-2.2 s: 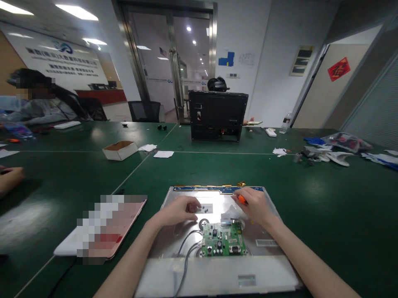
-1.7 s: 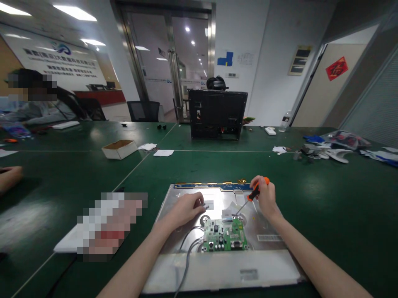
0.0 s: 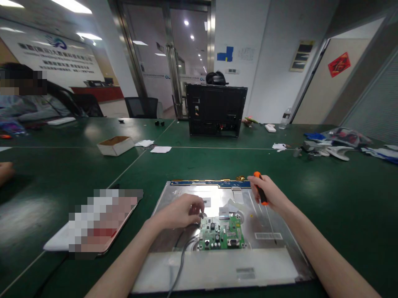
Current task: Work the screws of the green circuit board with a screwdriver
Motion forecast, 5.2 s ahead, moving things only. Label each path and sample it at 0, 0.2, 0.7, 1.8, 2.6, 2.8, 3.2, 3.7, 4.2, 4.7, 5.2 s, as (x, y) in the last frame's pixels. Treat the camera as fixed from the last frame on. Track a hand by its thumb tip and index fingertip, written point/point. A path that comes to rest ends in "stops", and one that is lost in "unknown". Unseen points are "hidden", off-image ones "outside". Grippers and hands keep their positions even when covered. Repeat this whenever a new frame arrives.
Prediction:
orange and black screwdriver: (262, 197) (254, 203) (247, 228) (247, 214) (248, 224) (248, 222) (259, 208) (260, 212) (261, 210) (267, 209) (238, 195)
green circuit board: (221, 233) (221, 233) (220, 232) (219, 229) (219, 233) (219, 233) (221, 233) (233, 234) stops
silver LCD panel: (218, 234) (218, 234) (218, 234) (218, 234) (218, 234) (218, 234) (218, 234) (218, 234) (221, 229) (229, 235) (230, 235)
left hand: (199, 219)/(200, 216) (197, 226)/(203, 219) (198, 230)/(206, 220) (201, 224)/(206, 223) (201, 232)/(206, 220) (202, 231)/(206, 220) (201, 231)/(206, 220) (198, 201)/(198, 196) (206, 200)/(208, 190) (212, 203)/(213, 196) (210, 204)/(209, 204)
right hand: (247, 178)/(256, 192) (240, 200)/(244, 207) (245, 231)/(235, 223) (242, 219)/(236, 222) (239, 242)/(231, 217) (239, 236)/(231, 216) (248, 212)/(240, 205) (257, 188)/(245, 205) (261, 188)/(251, 205) (266, 188)/(256, 206) (240, 176)/(230, 193)

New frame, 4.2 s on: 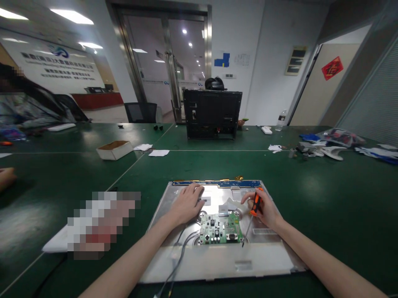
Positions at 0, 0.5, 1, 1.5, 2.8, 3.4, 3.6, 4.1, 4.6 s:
orange and black screwdriver: (254, 209) (260, 208) (232, 195) (234, 200) (234, 198) (233, 198) (233, 198) (235, 197) (223, 178)
silver LCD panel: (217, 229) (224, 234) stops
left hand: (202, 201)/(204, 191) (208, 204)/(209, 197) (206, 205)/(205, 204) (203, 205)/(205, 209) (210, 222)/(210, 220) stops
right hand: (254, 188)/(245, 205) (259, 188)/(250, 205) (233, 176)/(224, 193) (237, 179)/(227, 195) (237, 179)/(228, 194) (235, 178)/(228, 193) (235, 178)/(228, 193) (237, 177)/(231, 190) (221, 176)/(224, 176)

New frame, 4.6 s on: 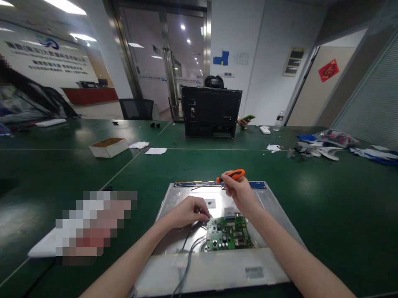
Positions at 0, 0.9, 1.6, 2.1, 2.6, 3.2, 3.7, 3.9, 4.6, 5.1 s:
orange and black screwdriver: (224, 178) (217, 192) (215, 195) stops
right hand: (222, 175)/(225, 176) (216, 200)/(224, 178) (212, 202)/(218, 180) stops

